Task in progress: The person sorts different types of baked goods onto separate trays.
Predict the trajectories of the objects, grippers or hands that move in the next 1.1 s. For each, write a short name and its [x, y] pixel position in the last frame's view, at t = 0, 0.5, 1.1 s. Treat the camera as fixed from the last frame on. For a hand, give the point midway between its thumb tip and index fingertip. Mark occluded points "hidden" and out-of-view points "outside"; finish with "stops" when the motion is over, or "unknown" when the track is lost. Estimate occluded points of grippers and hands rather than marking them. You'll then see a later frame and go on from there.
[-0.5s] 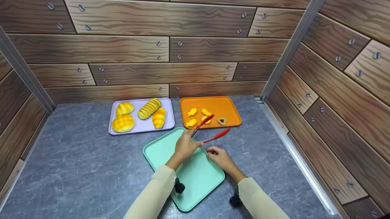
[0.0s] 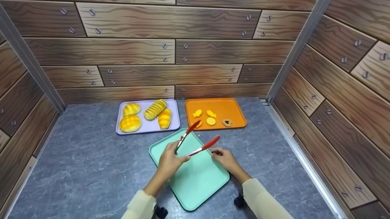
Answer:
red-tipped metal tongs: [192, 143] [152, 156] [121, 164]
left hand: [191, 150] [154, 165] [126, 170]

